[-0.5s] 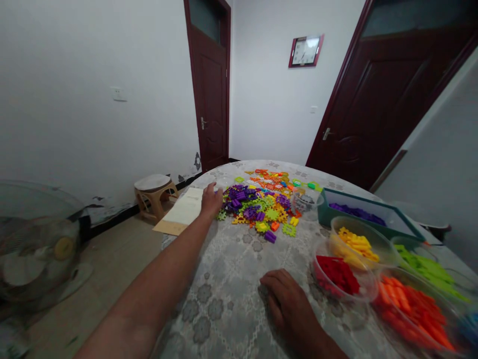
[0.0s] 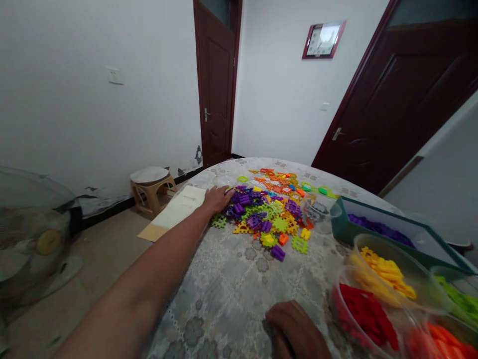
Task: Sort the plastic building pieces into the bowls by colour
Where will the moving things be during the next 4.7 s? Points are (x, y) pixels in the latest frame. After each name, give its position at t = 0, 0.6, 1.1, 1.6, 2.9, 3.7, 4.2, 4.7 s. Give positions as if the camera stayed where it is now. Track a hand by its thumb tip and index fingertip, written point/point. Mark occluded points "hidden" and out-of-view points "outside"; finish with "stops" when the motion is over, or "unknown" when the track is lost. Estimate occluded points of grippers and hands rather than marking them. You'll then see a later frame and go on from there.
lime green square piece: (220, 221) (227, 237) (243, 264) (264, 289) (264, 289) (263, 298) (266, 300) (306, 294)
yellow square piece: hidden hidden hidden hidden (276, 250) hidden hidden (266, 231)
left hand: (233, 193)/(231, 190) (244, 206)/(240, 205) (251, 225)/(245, 221) (280, 250)/(269, 240) (283, 254)/(278, 244) unknown
right hand: (282, 328)/(267, 323) (281, 327)/(268, 322) (286, 316)/(276, 299) (286, 313)/(279, 284) (292, 309)/(283, 285) (272, 324)/(276, 286) (270, 326)/(279, 282) (326, 336)/(313, 282)

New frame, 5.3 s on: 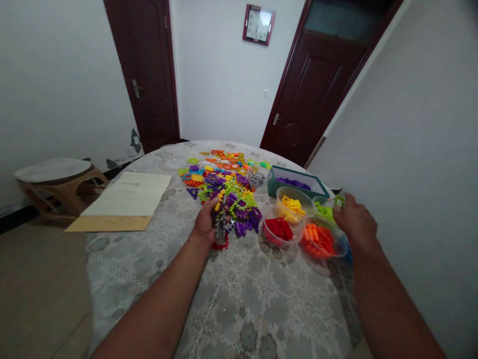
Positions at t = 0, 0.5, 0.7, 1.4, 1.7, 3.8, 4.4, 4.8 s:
grey gear piece: (220, 229) (220, 226) (222, 228) (222, 228) (221, 230) (256, 171) hidden hidden
yellow square piece: (220, 201) (219, 199) (221, 200) (220, 201) (221, 202) (218, 213) (224, 217) (283, 190)
left hand: (221, 199)/(222, 198) (220, 197)/(222, 197) (220, 197)/(223, 197) (220, 199)/(226, 199) (220, 202)/(226, 203) (217, 204)/(221, 202) (224, 203)/(229, 203) (232, 210)/(231, 205)

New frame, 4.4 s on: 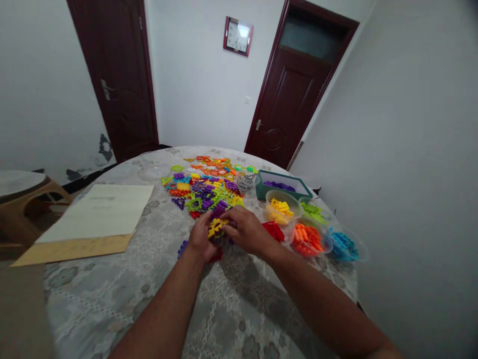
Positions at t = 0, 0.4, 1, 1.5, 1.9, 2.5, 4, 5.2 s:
yellow square piece: (217, 227) (273, 195) hidden hidden hidden hidden hidden hidden
purple square piece: (218, 211) (223, 213) (243, 225) (246, 226) (254, 213) hidden hidden hidden
lime green square piece: (220, 232) (222, 233) (230, 242) (222, 237) (224, 232) (227, 236) (247, 219) hidden
left hand: (215, 212)/(221, 212) (224, 219)/(223, 214) (240, 227)/(239, 223) (228, 220)/(231, 219) (232, 228)/(231, 215) (236, 222)/(233, 221) (238, 232)/(237, 216) (235, 226)/(235, 212)
right hand: (223, 228)/(218, 223) (280, 199)/(278, 198) (255, 219)/(252, 214) (255, 220)/(252, 225) (261, 209)/(259, 208) (258, 203)/(255, 202) (254, 219)/(250, 211) (253, 244)/(247, 231)

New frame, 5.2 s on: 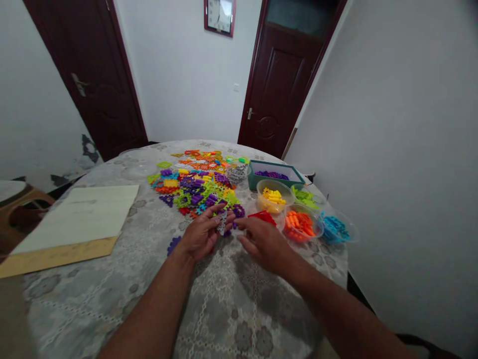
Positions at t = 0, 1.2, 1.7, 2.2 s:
left hand: (224, 220)/(224, 206) (190, 206)/(191, 207) (170, 205)/(165, 204) unknown
right hand: (242, 236)/(235, 224) (230, 218)/(218, 219) (217, 259)/(205, 254) (226, 247)/(214, 237)

